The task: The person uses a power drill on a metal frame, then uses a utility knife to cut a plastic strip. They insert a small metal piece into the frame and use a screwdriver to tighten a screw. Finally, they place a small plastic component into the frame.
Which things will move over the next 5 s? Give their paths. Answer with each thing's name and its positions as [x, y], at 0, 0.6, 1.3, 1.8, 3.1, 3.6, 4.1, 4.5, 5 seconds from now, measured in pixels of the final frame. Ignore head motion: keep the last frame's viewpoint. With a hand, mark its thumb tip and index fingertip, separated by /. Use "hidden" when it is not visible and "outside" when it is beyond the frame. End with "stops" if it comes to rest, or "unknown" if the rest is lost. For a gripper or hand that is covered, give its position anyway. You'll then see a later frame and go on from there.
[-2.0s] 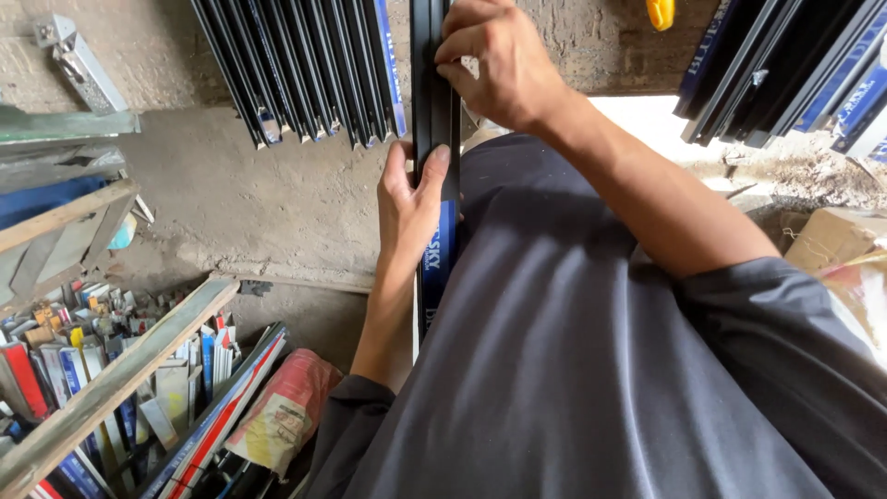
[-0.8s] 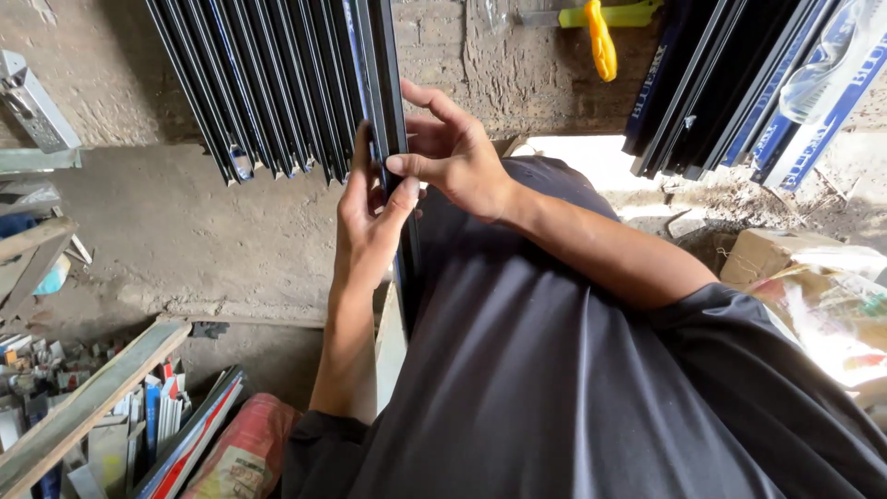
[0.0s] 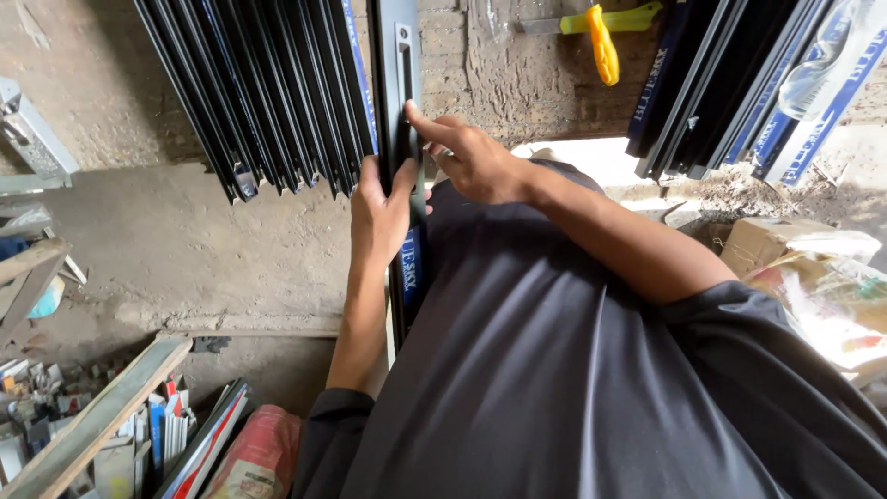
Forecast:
black aluminum frame profile with latch: [398, 111] [395, 74] [410, 22] [414, 49] stops
larger clear zip bag with red stripe: [489, 21] [489, 21] outside outside [647, 25] [643, 29] [495, 0] [495, 0] hidden
small clear bag of hardware: hidden hidden hidden outside [583, 76] [569, 87] [500, 60] [498, 82] [565, 85]
left hand: [412, 160]/[404, 166] [400, 135]/[405, 133] [413, 90]/[395, 77] [523, 5]/outside [522, 30]/[568, 8] [546, 64]/[575, 13] [474, 77]/[474, 72] [520, 108]/[514, 106] [581, 132]/[568, 105]
right hand: [445, 154]/[409, 108] [536, 3]/outside outside outside outside outside/[740, 24] outside [516, 115]/[513, 103] [586, 109]/[574, 108]

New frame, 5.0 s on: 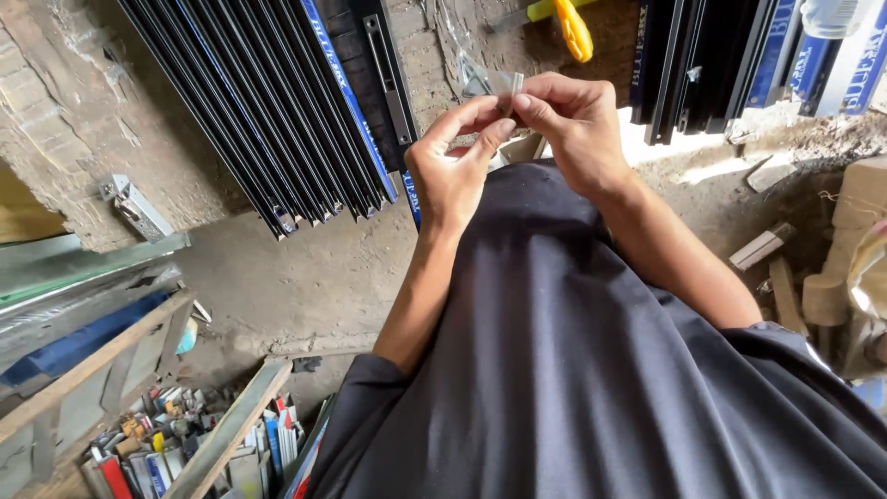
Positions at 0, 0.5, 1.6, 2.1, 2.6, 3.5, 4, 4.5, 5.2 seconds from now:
small clear bag of hardware: [488, 83] [493, 90] [497, 104] [492, 103] [486, 123] [508, 115] [520, 95] [524, 71] [511, 73]
left hand: [512, 123]/[496, 100] [512, 125]/[513, 114] [483, 124]/[487, 136] [496, 128]/[497, 125] [473, 130]/[476, 133] [501, 127]/[499, 110] [490, 101]/[494, 102] [472, 103]/[478, 110] [476, 102]/[479, 109]
right hand: [514, 100]/[508, 100] [518, 110]/[513, 107] [510, 127]/[507, 136] [502, 115]/[507, 129] [498, 130]/[510, 141] [522, 105]/[515, 89] [527, 93]/[539, 73] [553, 61]/[543, 56] [536, 55]/[538, 83]

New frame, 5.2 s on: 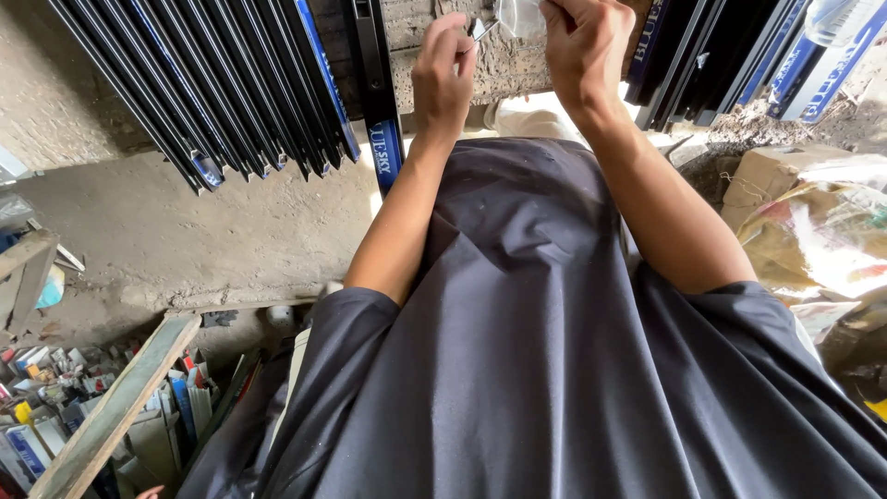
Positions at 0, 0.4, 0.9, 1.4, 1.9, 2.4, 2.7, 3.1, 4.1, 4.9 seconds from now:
black aluminum frame profile with latch: [369, 39] [369, 39] [369, 39] [369, 39] [369, 39] [369, 39] [369, 39] [369, 39] [369, 39] [377, 3]
small clear bag of hardware: [520, 15] [520, 11] [525, 14] [525, 34] [520, 31] [515, 28] [497, 23] [512, 7] [499, 38] [521, 17]
small black metal latch piece: [480, 30] [474, 22] [473, 25] [487, 29] [510, 16] [518, 4] [522, 3] outside hidden hidden
left hand: [463, 43]/[468, 52] [464, 38]/[469, 52] [480, 37]/[468, 12] [482, 42]/[481, 13] [507, 20]/[502, 10] [501, 4]/[496, 2] [471, 22]/[471, 9] [498, 5]/outside [452, 66]/[453, 58] [400, 67]/[347, 24]
right hand: outside/[550, 35] [547, 1]/[539, 10] [559, 2]/[551, 23] [517, 27]/[497, 11] [519, 6]/[521, 22] [526, 7]/[539, 30] [527, 18]/[531, 19] [521, 20]/[520, 26] [509, 22]/[520, 21] [570, 19]/outside

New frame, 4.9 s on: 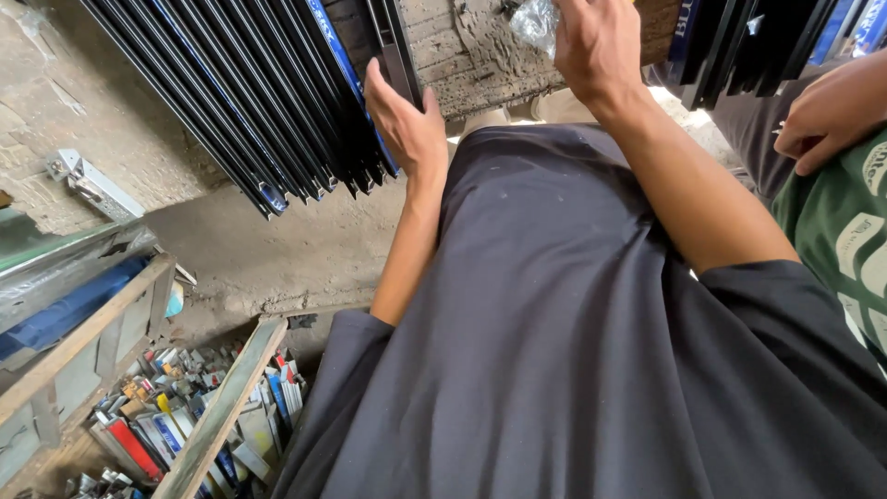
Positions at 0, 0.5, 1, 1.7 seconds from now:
black aluminum frame profile with latch: [389, 44] [389, 40] [395, 28] [390, 79]
small clear bag of hardware: [535, 25] hidden hidden [549, 3]
left hand: [426, 89]/[371, 61] [424, 83]/[373, 55] [419, 60]/outside [434, 97]/[346, 49]
right hand: [589, 16]/outside outside/[524, 4] unknown

